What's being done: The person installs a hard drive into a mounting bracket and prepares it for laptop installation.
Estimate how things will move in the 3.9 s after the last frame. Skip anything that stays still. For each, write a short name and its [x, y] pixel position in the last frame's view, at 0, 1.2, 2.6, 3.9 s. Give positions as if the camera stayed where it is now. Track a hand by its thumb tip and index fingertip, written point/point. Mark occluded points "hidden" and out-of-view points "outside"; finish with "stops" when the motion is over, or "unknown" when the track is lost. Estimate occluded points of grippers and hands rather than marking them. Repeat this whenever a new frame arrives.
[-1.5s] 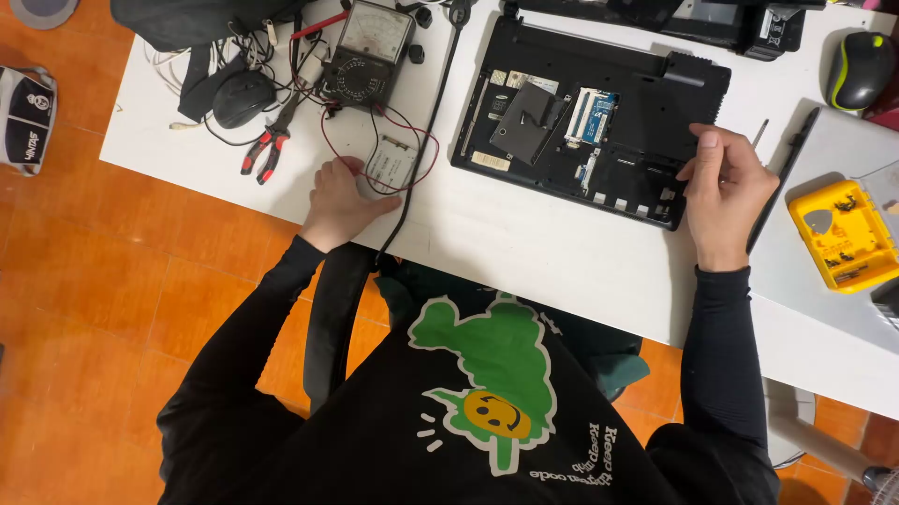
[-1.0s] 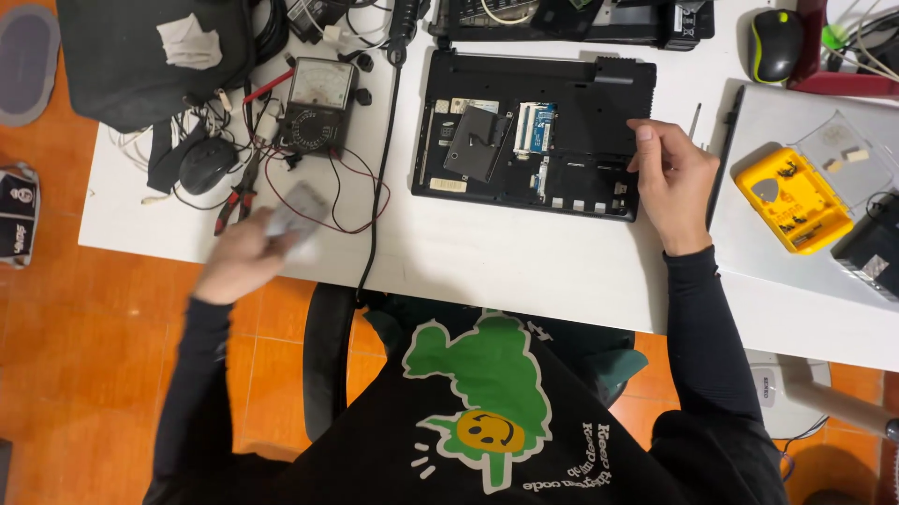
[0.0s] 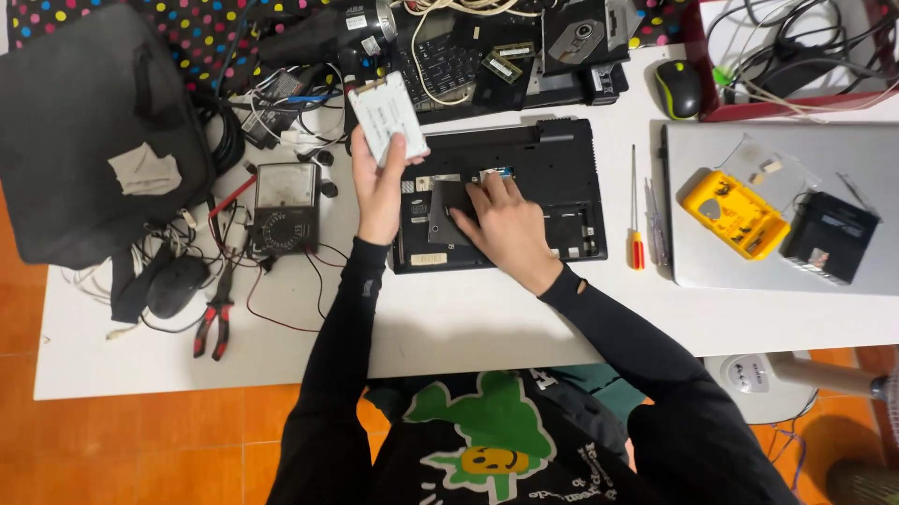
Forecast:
white-labelled 2.5-inch SSD: [389, 119] [481, 183] [558, 158] [522, 207]
black metal drive mounting bracket: [451, 210] [451, 210] [459, 196] [465, 194]
left hand: [396, 138]/[387, 116] [454, 185]/[467, 168] [468, 231]/[452, 173] [493, 243]/[443, 143]
right hand: [458, 214]/[472, 189] [523, 182]/[539, 140] [574, 153]/[569, 135] [520, 194]/[514, 187]

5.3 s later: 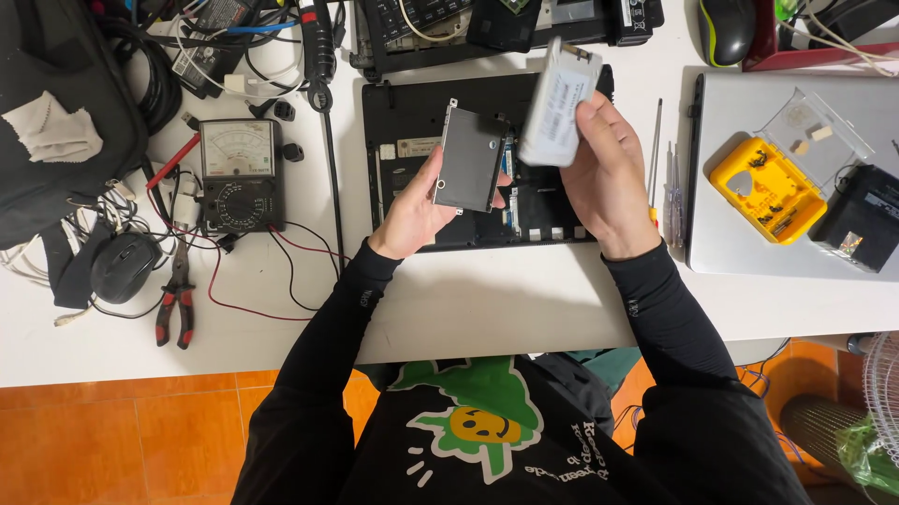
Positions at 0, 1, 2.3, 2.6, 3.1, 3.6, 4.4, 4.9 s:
white-labelled 2.5-inch SSD: [559, 104] [533, 127] [487, 165] [484, 174] [482, 170] [481, 194] [434, 162] [466, 159]
black metal drive mounting bracket: [469, 159] [475, 175] [477, 170] [476, 170] [474, 167] [473, 190] [429, 159] [460, 154]
left hand: [434, 148]/[495, 155] [443, 149]/[509, 161] [444, 155]/[499, 163] [467, 171]/[496, 156] [471, 173]/[491, 138] [447, 170]/[511, 198] [429, 165]/[453, 121] [428, 131]/[472, 100]
right hand: [590, 105]/[561, 83] [548, 141]/[571, 119] [501, 182]/[514, 123] [497, 193]/[498, 135] [478, 220]/[505, 119] [481, 230]/[497, 145] [529, 171]/[568, 90] [541, 125]/[550, 102]

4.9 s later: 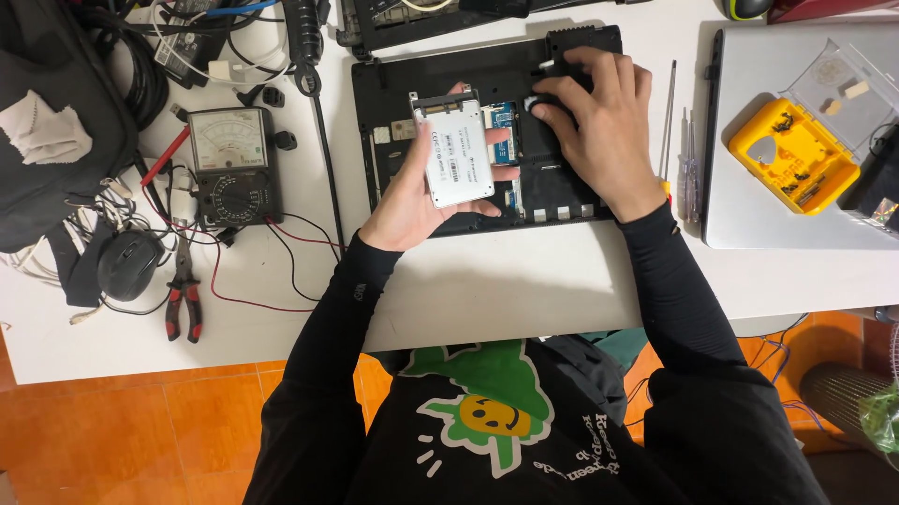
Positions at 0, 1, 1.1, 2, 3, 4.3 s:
white-labelled 2.5-inch SSD: [457, 150] [499, 175] [501, 178] [504, 176] [491, 160] [490, 170]
black metal drive mounting bracket: [449, 146] [492, 171] [494, 174] [497, 171] [484, 155] [482, 167]
small SATA connector with cable: [535, 102] [514, 108] [512, 113] [511, 127] [499, 116] [496, 129]
left hand: [414, 124]/[460, 88] [499, 230]/[496, 132] [500, 230]/[498, 134] [497, 224]/[502, 140] [483, 208]/[477, 136] [457, 183]/[481, 131]
right hand: [534, 110]/[542, 86] [538, 119]/[528, 98] [534, 121]/[524, 101] [533, 131]/[521, 117] [500, 194]/[502, 113] [485, 207]/[510, 108]

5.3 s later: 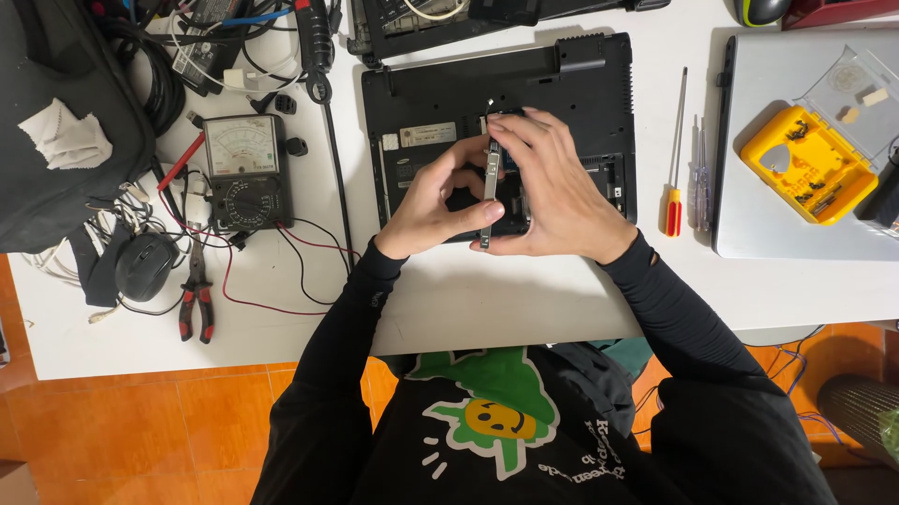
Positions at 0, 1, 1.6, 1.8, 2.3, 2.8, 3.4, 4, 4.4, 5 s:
left hand: [498, 213]/[498, 140] [498, 218]/[496, 138] [499, 218]/[497, 141] [499, 217]/[497, 142] [503, 217]/[501, 143] [503, 218]/[500, 145] [509, 216]/[504, 160] stops
right hand: [485, 243]/[496, 127] [487, 242]/[497, 136] [483, 245]/[495, 139] [487, 244]/[495, 138] [477, 258]/[503, 129] [482, 246]/[491, 145] [480, 245]/[488, 150] [477, 249]/[493, 139] stops

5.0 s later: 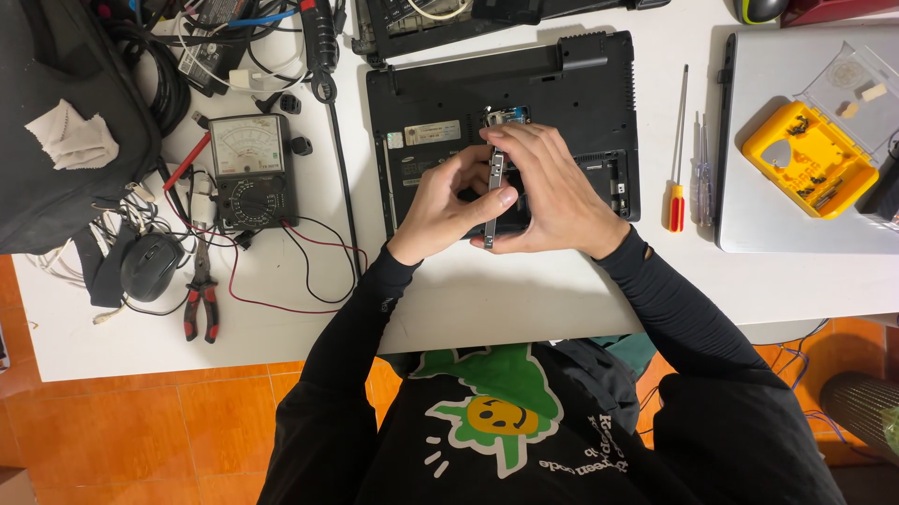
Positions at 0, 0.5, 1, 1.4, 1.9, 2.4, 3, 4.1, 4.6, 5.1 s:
white-labelled 2.5-inch SSD: [494, 187] [495, 186] [485, 185] [472, 168] [465, 159] [476, 164] [477, 163] [485, 153] stops
black metal drive mounting bracket: [494, 180] [495, 179] [486, 173] [470, 156] [461, 148] [473, 152] [475, 154] [483, 141] stops
small SATA connector with cable: hidden hidden hidden hidden [464, 112] [474, 115] hidden [487, 103] stops
screwdriver with red and yellow handle: [678, 174] [678, 174] [678, 174] [678, 174] [678, 174] [678, 174] [718, 194] outside outside outside
left hand: [511, 199]/[507, 156] [511, 198]/[507, 157] [502, 194]/[501, 160] [485, 163]/[489, 134] [480, 152]/[485, 127] [490, 159]/[492, 129] [488, 156]/[494, 131] [502, 147]/[509, 125] stops
right hand: [484, 242]/[493, 134] [483, 241]/[492, 134] [476, 260]/[497, 125] [506, 235]/[539, 113] [682, 130]/[691, 107] [681, 216]/[711, 206] [716, 227]/[734, 221] outside [897, 158]/outside [870, 162]/[890, 153]

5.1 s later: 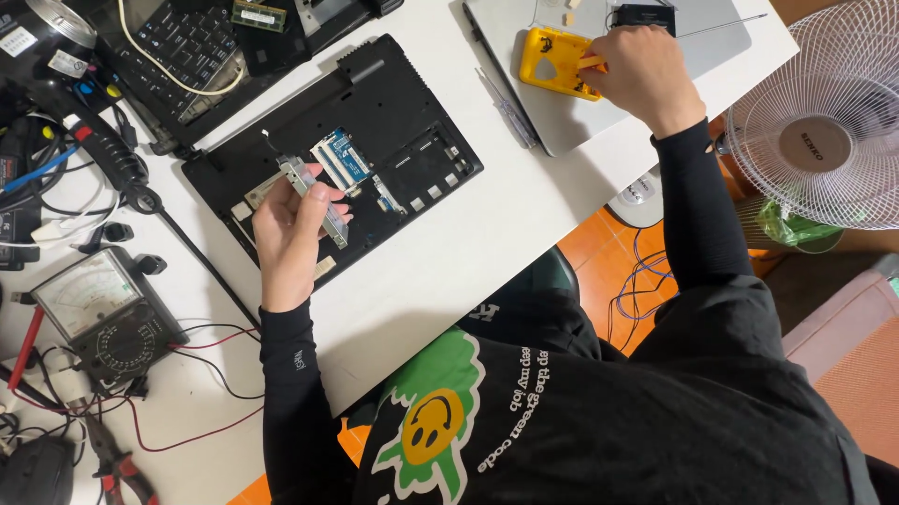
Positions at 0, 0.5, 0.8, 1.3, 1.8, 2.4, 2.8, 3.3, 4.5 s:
white-labelled 2.5-inch SSD: [316, 202] [316, 202] [316, 202] [316, 201] [316, 203] [314, 202] [327, 200] [320, 191] [306, 184]
screwdriver with red and yellow handle: [653, 42] [652, 40] [654, 38] [649, 38] [649, 36] [613, 52] [488, 67] [346, 161] [338, 148]
left hand: [321, 187]/[323, 170] [321, 188]/[324, 171] [322, 187]/[323, 171] [320, 187]/[322, 170] [320, 186]/[323, 172] [324, 189]/[325, 171] [334, 192]/[312, 165] [335, 193]/[291, 156] [339, 194]/[248, 159]
right hand: [588, 69]/[595, 58] [596, 55]/[595, 47] [600, 50]/[601, 47] [585, 66]/[591, 48] [597, 54]/[598, 47] [585, 68]/[594, 49] [477, 83]/[477, 77] [345, 180]/[344, 169] [338, 188]/[341, 172]

